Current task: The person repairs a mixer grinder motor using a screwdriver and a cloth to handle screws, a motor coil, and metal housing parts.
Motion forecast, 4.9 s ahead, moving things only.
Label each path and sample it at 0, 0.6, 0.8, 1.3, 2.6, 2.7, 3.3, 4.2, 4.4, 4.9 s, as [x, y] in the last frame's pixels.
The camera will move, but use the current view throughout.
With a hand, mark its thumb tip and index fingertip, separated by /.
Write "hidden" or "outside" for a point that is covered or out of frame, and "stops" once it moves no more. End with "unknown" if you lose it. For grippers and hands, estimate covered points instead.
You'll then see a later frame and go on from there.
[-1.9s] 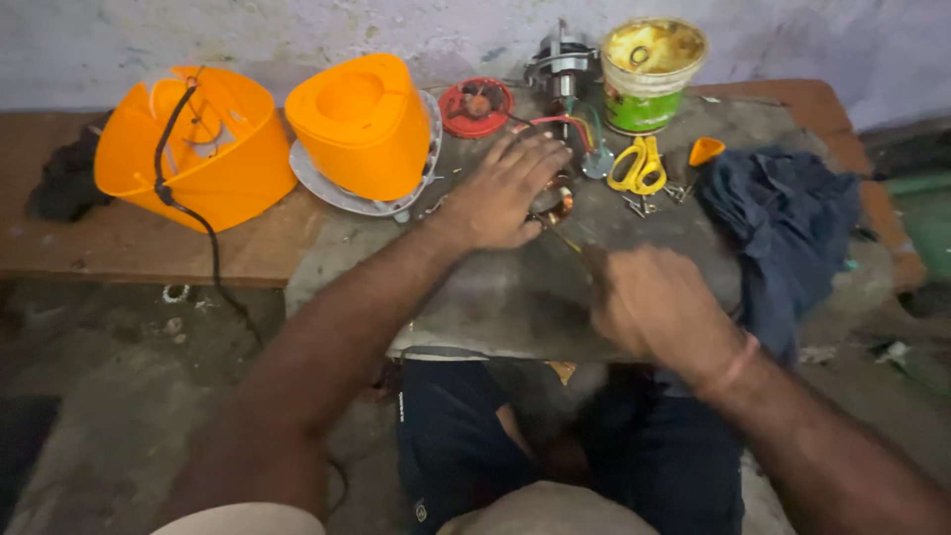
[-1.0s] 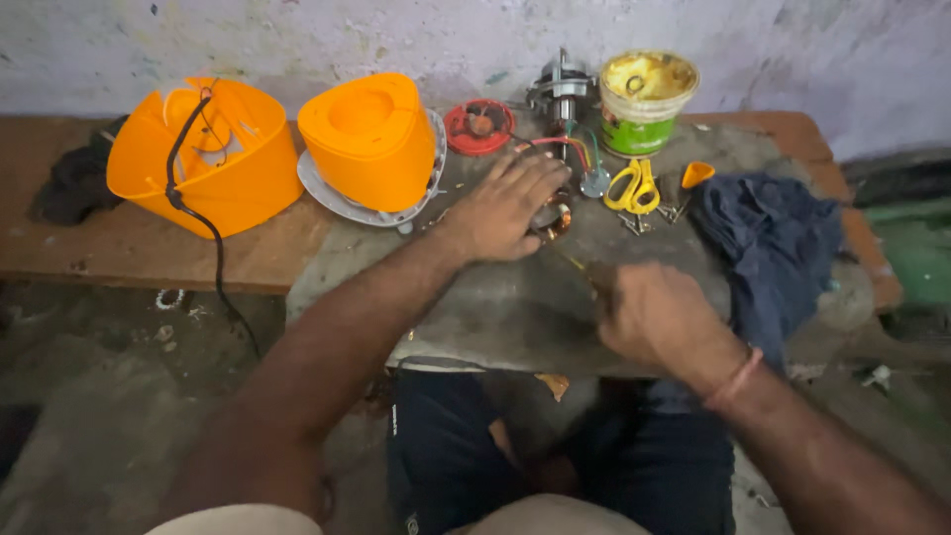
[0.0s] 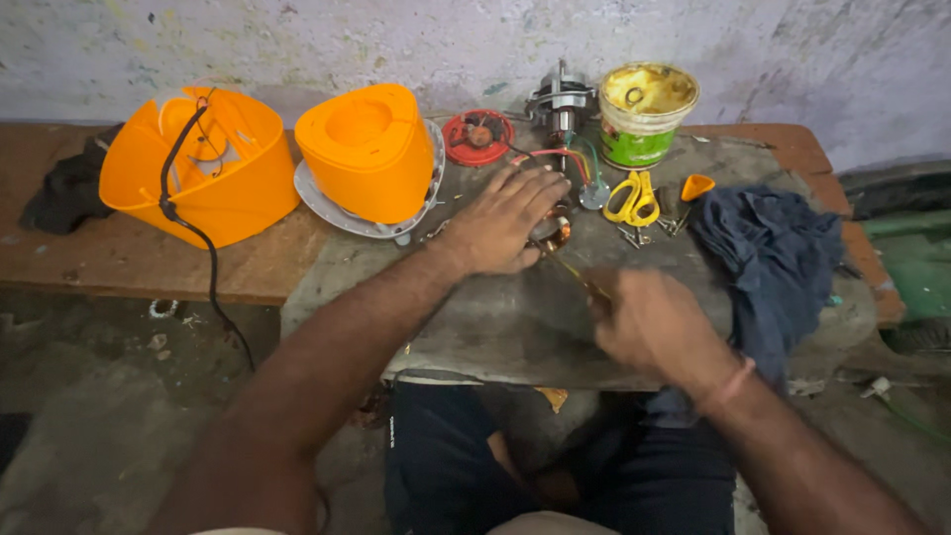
yellow-handled screwdriver: [593, 288] [600, 298] [603, 291] [588, 286] [708, 244] stops
left hand: [534, 258]/[563, 185] [533, 259]/[560, 186] [535, 256]/[563, 186] [539, 255]/[563, 188] [543, 268]/[532, 252] [545, 271]/[533, 254] [554, 273]/[540, 255] [548, 284]/[537, 264] [553, 282]/[538, 253] [548, 280]/[540, 264]
right hand: [593, 308]/[582, 286] [602, 309]/[594, 294] [604, 309]/[597, 293] [586, 298]/[580, 278] [556, 235]/[542, 201] [553, 228]/[538, 199] [562, 236]/[538, 200] [566, 230]/[542, 198] stops

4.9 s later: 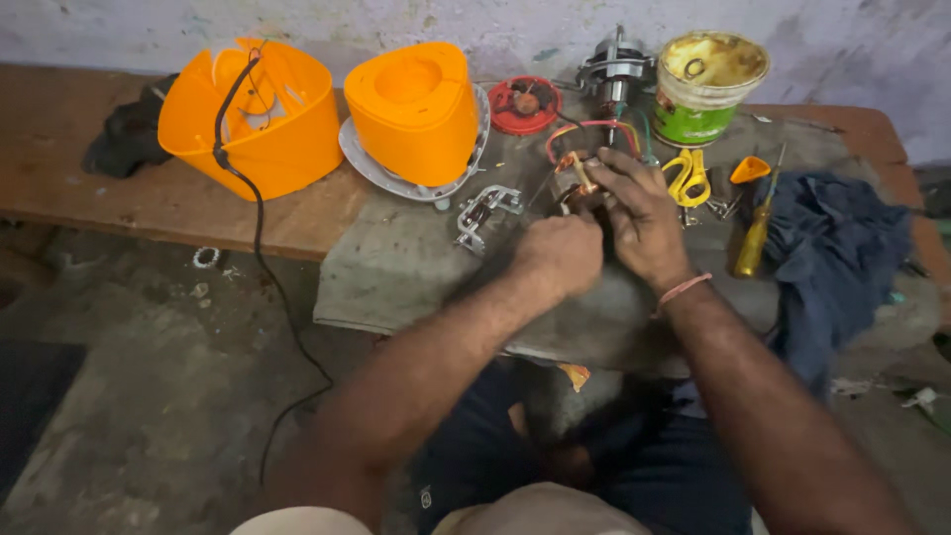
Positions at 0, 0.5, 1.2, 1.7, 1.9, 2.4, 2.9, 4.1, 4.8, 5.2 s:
yellow-handled screwdriver: [759, 220] [759, 220] [759, 220] [759, 220] [759, 220] [785, 209] [809, 198] [655, 179] [651, 186] [651, 217]
copper motor coil (stator) with wires: [580, 183] [581, 186] [580, 184] [586, 183] [582, 185] [597, 195] [598, 198] [589, 184] [605, 173] [608, 181]
left hand: [586, 252]/[579, 234] [593, 257]/[584, 245] [582, 245]/[580, 241] [592, 257]/[582, 235] [587, 241]/[581, 234] [557, 188]/[571, 141] [590, 240]/[623, 158] [574, 229]/[554, 200] [580, 169]/[571, 142] [572, 153]/[537, 129]
right hand: [612, 201]/[594, 169] [609, 200]/[591, 166] [617, 206]/[596, 168] [619, 201]/[605, 165] [617, 204]/[600, 172] [722, 190]/[734, 172] [803, 208]/[824, 180] [614, 189]/[638, 149] [623, 181]/[626, 177] [624, 200]/[630, 186]

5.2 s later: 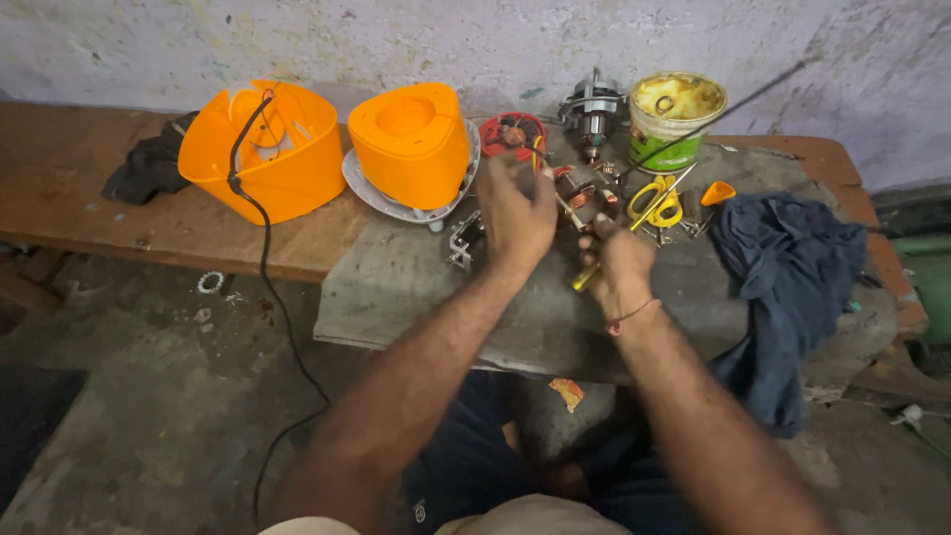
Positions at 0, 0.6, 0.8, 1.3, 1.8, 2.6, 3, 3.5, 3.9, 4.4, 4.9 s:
yellow-handled screwdriver: [627, 233] [627, 236] [639, 258] [644, 269] [649, 282] [642, 258] [640, 259] [644, 256] [642, 255] [647, 258] [651, 267]
copper motor coil (stator) with wires: [584, 199] [599, 204] [584, 206] [577, 216] stops
left hand: [549, 174]/[518, 153] [591, 148]/[548, 144] [584, 149]/[546, 154] [599, 167]/[566, 163] [601, 169]/[575, 148] [604, 164]/[581, 155] [604, 164]/[583, 147] stops
right hand: [601, 217]/[607, 205] [602, 216]/[600, 210] [625, 240]/[625, 233] [746, 266]/[773, 229] [660, 315]/[659, 299] [645, 301]/[636, 272] [641, 297]/[649, 295] [641, 289]/[643, 277] [642, 296]/[639, 278] [644, 291]/[646, 283] [648, 301]/[647, 287]

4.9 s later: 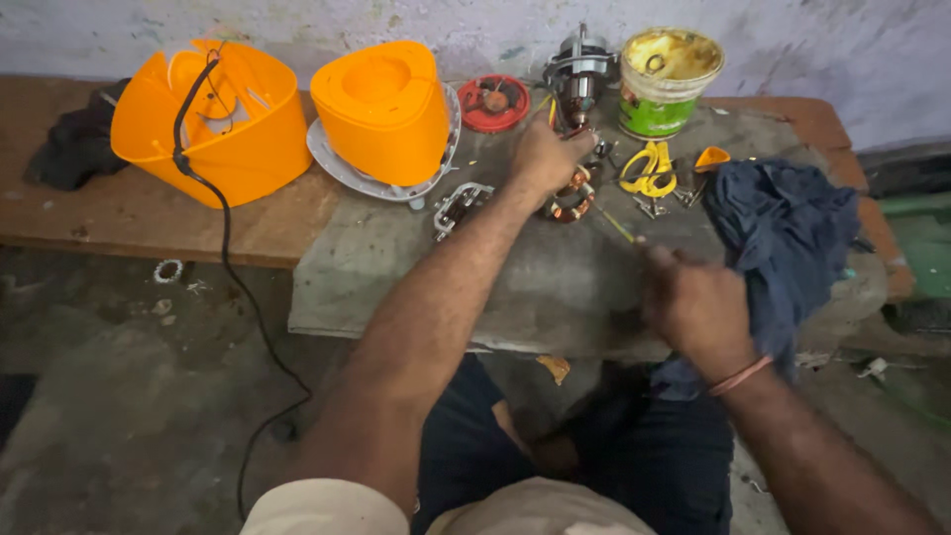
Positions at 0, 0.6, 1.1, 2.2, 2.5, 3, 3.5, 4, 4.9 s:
yellow-handled screwdriver: [645, 248] [621, 265] [621, 264] [624, 241] [655, 248] [669, 243] [672, 254] [653, 250] [646, 238]
copper motor coil (stator) with wires: [566, 193] [565, 193] [563, 192] [558, 190] [560, 187] [568, 176] stops
left hand: [591, 139]/[573, 123] [592, 138]/[579, 121] [592, 138]/[574, 119] [563, 147]/[535, 106] [549, 158]/[545, 108] [577, 143]/[547, 111] [575, 146]/[557, 112] [577, 144]/[561, 106] [577, 149]/[567, 109]
right hand: [641, 283]/[640, 269] [642, 295]/[630, 269] [635, 287]/[632, 274] [614, 258]/[615, 222] [616, 257]/[602, 214] [615, 231]/[604, 204] [614, 236]/[615, 230] [609, 243]/[619, 229] [610, 234]/[615, 220]

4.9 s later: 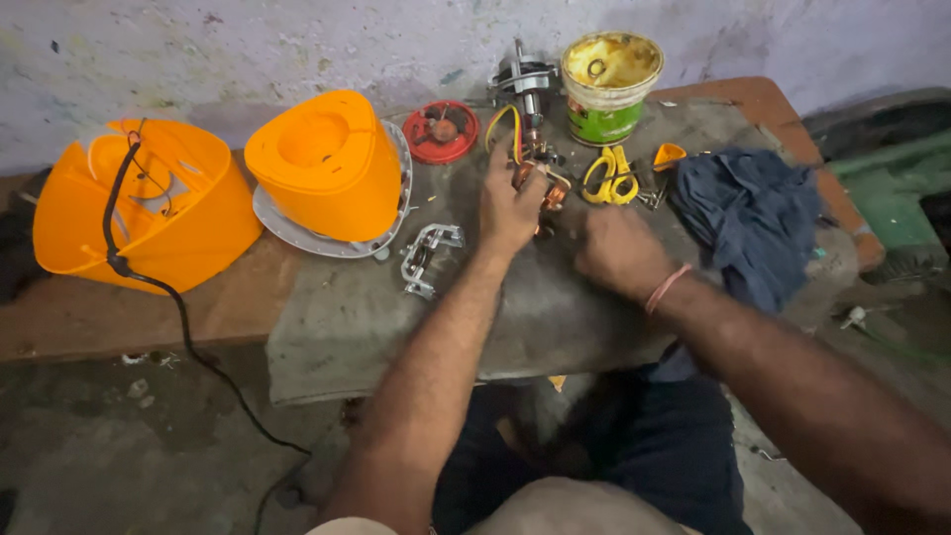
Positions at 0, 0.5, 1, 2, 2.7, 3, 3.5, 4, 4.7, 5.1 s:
yellow-handled screwdriver: [624, 250] [628, 245] [626, 248] [639, 251] [655, 257] [654, 255] [638, 254] [660, 266] [656, 248] [639, 244]
right hand: [588, 251]/[591, 235] [590, 247]/[592, 236] [585, 250]/[592, 238] [574, 234]/[584, 243] [575, 237]/[576, 233] [578, 243]/[584, 249] [574, 238]/[578, 240] [581, 248]/[584, 246] [581, 235]/[587, 237] [574, 234]/[581, 236]

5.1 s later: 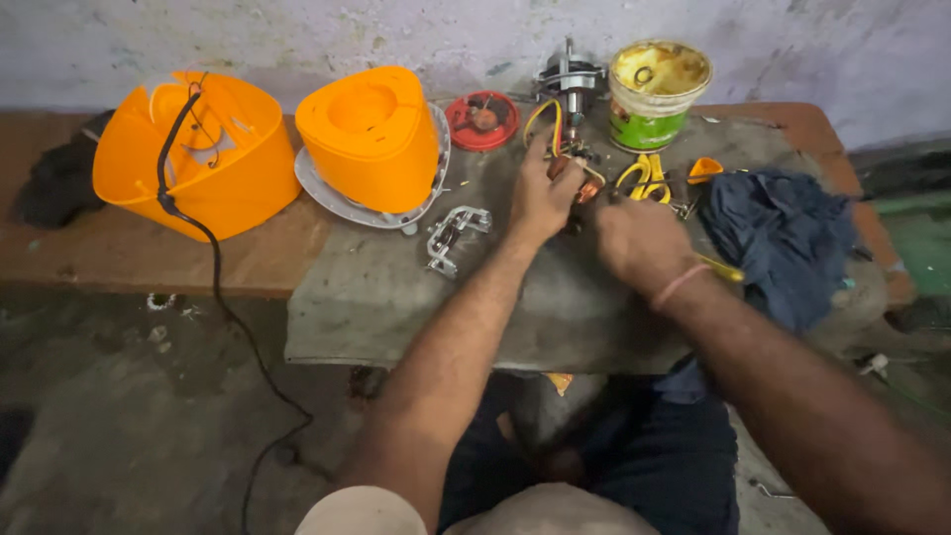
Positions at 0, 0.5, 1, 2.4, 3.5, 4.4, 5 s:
yellow-handled screwdriver: [675, 248] [689, 256] [669, 244] [667, 243] [676, 242] [658, 237] [652, 246]

